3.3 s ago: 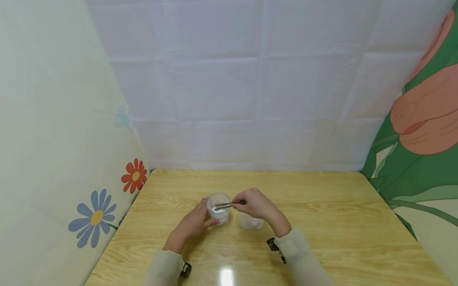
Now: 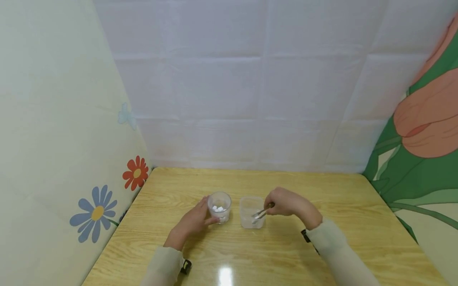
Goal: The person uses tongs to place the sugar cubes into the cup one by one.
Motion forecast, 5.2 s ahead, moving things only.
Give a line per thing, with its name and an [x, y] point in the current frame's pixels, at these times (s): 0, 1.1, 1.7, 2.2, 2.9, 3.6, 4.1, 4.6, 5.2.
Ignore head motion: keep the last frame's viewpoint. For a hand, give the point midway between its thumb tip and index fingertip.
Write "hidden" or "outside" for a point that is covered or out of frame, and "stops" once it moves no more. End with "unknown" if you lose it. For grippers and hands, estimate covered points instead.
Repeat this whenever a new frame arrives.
small metal tongs: [263, 212] [262, 212] [261, 208] [262, 206] [262, 205] [259, 202] [255, 197] [248, 197] [239, 200]
white sugar cube: [254, 220] [253, 215] [248, 211] [248, 209] [246, 206] [242, 202] [238, 197] [231, 198] [221, 201]
right hand: [269, 215] [266, 214] [268, 211] [269, 209] [269, 208] [265, 204] [261, 200] [254, 200] [244, 202]

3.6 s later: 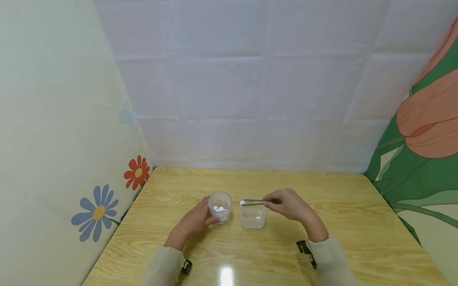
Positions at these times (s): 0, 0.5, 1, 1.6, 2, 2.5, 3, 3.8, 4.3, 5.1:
small metal tongs: [260, 202] [256, 198] [249, 197] [239, 200] [235, 201] [232, 203] [230, 204] [233, 202] [245, 198] [264, 201]
white sugar cube: [243, 203] [238, 198] [231, 199] [222, 201] [220, 203] [218, 206] [217, 207] hidden hidden hidden
right hand: [266, 205] [262, 201] [255, 201] [245, 203] [241, 204] [237, 205] [236, 206] [238, 205] [250, 201] [270, 204]

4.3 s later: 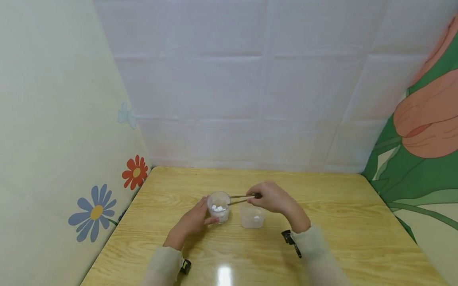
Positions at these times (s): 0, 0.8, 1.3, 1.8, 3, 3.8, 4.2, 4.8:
small metal tongs: [244, 198] [262, 201] [267, 206] [266, 209] [262, 211] [261, 211] [261, 209] [262, 207]
white sugar cube: [256, 218] [256, 218] [256, 218] [256, 218] [256, 216] [253, 216] [252, 213] [249, 210]
right hand: [249, 201] [269, 203] [273, 209] [271, 214] [268, 216] [267, 215] [267, 214] [268, 211]

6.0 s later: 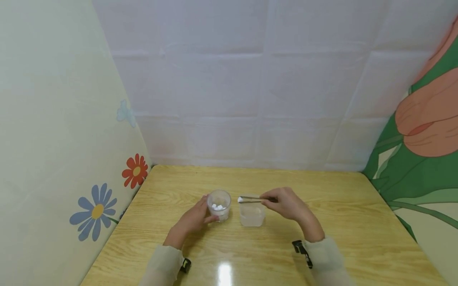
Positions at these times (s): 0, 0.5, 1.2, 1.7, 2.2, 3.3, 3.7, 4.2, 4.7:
small metal tongs: [257, 199] [244, 197] [234, 199] [232, 201] [230, 202] [272, 187] [285, 196] [290, 203] [289, 207]
white sugar cube: [240, 199] [228, 197] [221, 199] stops
right hand: [262, 203] [248, 201] [239, 203] [236, 204] [234, 204] [276, 191] [291, 201] [296, 208] [297, 217]

